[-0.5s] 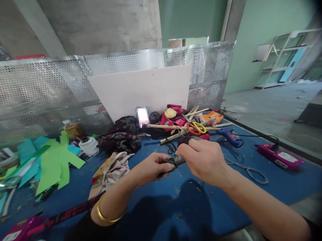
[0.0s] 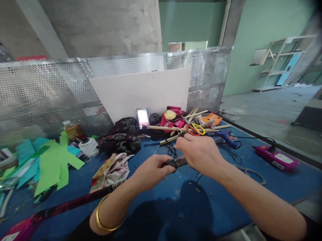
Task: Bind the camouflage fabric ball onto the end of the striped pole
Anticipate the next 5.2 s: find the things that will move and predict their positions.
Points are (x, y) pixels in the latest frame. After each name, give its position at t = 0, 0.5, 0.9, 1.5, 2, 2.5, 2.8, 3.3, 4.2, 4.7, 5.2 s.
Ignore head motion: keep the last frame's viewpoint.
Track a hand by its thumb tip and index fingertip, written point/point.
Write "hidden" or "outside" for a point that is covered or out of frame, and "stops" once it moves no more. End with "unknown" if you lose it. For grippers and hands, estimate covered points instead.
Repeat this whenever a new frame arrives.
striped pole with camouflage fabric ball: (169, 164) (174, 167) (170, 169) (167, 159) (160, 154) (160, 154) (164, 157) (166, 158) (166, 166) (168, 163) (162, 156)
grey string: (245, 171) (248, 171) (245, 169) (224, 162) (225, 164) (220, 165) (222, 164) (224, 165) (237, 167) (208, 174) hidden
left hand: (174, 170)/(170, 176) (175, 173)/(175, 173) (174, 171)/(178, 164) (164, 164)/(167, 160) (166, 158)/(166, 154) (166, 158)/(166, 154) (171, 163)/(171, 159) (171, 164)/(173, 163) (172, 168)/(173, 163) (168, 167)/(171, 165) (169, 164)/(168, 156)
right hand: (178, 146)/(181, 151) (174, 147)/(178, 150) (178, 153)/(181, 157) (200, 145)/(199, 146) (178, 164)/(173, 155) (177, 168)/(173, 179) (177, 174)/(178, 185) (175, 178)/(175, 188) (176, 147)/(179, 152) (185, 150)/(192, 154) unknown

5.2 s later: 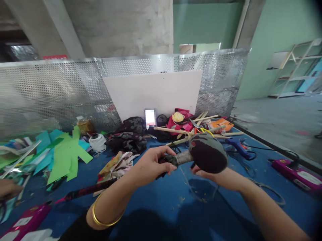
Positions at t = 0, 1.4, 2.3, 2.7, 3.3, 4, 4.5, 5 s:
striped pole with camouflage fabric ball: (170, 160) (172, 160) (175, 168) (178, 170) (169, 156) (173, 159) (173, 162) (175, 168)
grey string: hidden (239, 180) (231, 196) (230, 193) (230, 191) (231, 187) (236, 186) (238, 169)
left hand: (177, 169)/(176, 161) (176, 166)/(176, 167) (180, 172)/(180, 166) (180, 173)/(181, 172) (174, 163)/(174, 157) (179, 165)/(180, 161) (178, 168)/(178, 164) (181, 175)/(181, 170)

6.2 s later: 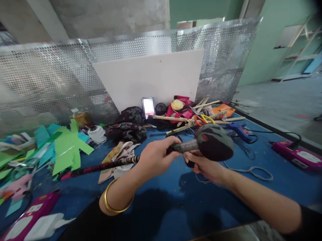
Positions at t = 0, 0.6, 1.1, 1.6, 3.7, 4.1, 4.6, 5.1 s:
striped pole with camouflage fabric ball: (174, 148) (168, 143) (172, 147) (174, 152) (164, 145) (161, 143) (167, 143) (170, 144)
grey string: (241, 170) (221, 173) (221, 175) (210, 180) (225, 181) (223, 170) (224, 176) (227, 176)
left hand: (178, 154)/(181, 148) (177, 149)/(176, 145) (178, 151)/(178, 149) (178, 158)/(179, 158) (171, 150)/(172, 145) (172, 148)/(170, 142) (174, 149)/(176, 143) (174, 149)/(176, 144)
right hand: (185, 155)/(188, 166) (180, 171)/(181, 182) (179, 181)/(179, 191) (190, 146)/(191, 158) (190, 152)/(195, 161) (172, 155)/(169, 147) (182, 160)/(181, 173) (181, 171)/(184, 184)

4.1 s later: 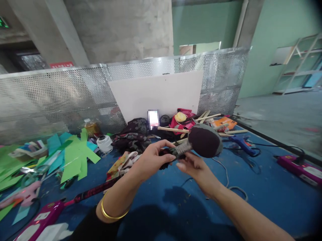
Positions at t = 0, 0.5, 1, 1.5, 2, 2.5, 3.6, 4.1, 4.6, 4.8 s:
striped pole with camouflage fabric ball: (168, 153) (173, 153) (176, 154) (179, 163) (177, 161) (182, 165) (175, 159) (166, 152) (161, 151) (166, 154)
grey string: (227, 179) (228, 185) (230, 186) (233, 194) (232, 192) (235, 192) (235, 178) (218, 189) (216, 186) (211, 180)
left hand: (178, 157)/(176, 151) (180, 158)/(182, 153) (180, 159)/(182, 154) (180, 167)/(184, 160) (180, 166)/(183, 159) (181, 169)/(185, 166) (176, 165)/(180, 158) (171, 158)/(174, 151) (169, 155)/(171, 149) (173, 157)/(175, 155)
right hand: (179, 164)/(175, 157) (187, 169)/(187, 181) (187, 179)/(190, 192) (189, 144)/(193, 152) (191, 146)/(194, 155) (187, 142)/(191, 150) (216, 130)/(219, 137) (201, 161)/(202, 161) (184, 176)/(178, 177) (181, 179)/(180, 191)

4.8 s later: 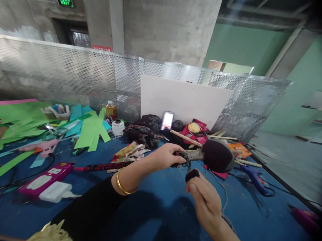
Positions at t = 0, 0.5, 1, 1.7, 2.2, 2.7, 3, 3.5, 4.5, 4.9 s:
striped pole with camouflage fabric ball: (179, 156) (183, 160) (183, 160) (183, 158) (184, 160) (185, 162) (188, 166) (190, 169) (181, 155) (181, 155)
grey string: (225, 197) (228, 206) (230, 209) (233, 207) (220, 206) (232, 213) (229, 213) (229, 215) (216, 203) (223, 187)
left hand: (187, 162)/(188, 160) (191, 166)/(190, 163) (188, 167)/(190, 167) (186, 165)/(188, 159) (186, 167)/(189, 164) (186, 168)/(189, 164) (186, 170)/(189, 166) (186, 171)/(192, 167) (184, 161)/(187, 156) (186, 161)/(188, 154)
right hand: (191, 185)/(188, 196) (195, 188)/(192, 200) (198, 184)/(195, 197) (201, 182)/(197, 194) (204, 164)/(198, 177) (199, 148)/(196, 159) (197, 149)/(195, 159) (195, 152)/(193, 161) (210, 171)/(207, 168) (185, 168)/(182, 164)

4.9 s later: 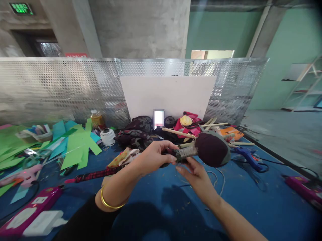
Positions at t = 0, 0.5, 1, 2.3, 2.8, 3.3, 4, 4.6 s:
striped pole with camouflage fabric ball: (172, 155) (177, 156) (180, 157) (187, 168) (181, 161) (176, 159) (173, 152) (178, 155)
grey string: (217, 178) (223, 181) (226, 184) (222, 202) (224, 195) (211, 197) (193, 200) (225, 183)
left hand: (177, 160)/(179, 152) (181, 162)/(184, 156) (183, 162)/(184, 155) (183, 171)/(188, 164) (177, 163)/(183, 159) (181, 164)/(184, 157) (178, 157)/(179, 151) (182, 160)/(184, 154)
right hand: (178, 166)/(175, 163) (190, 177)/(188, 189) (190, 187)/(189, 197) (190, 148)/(191, 152) (204, 157)/(209, 163) unknown

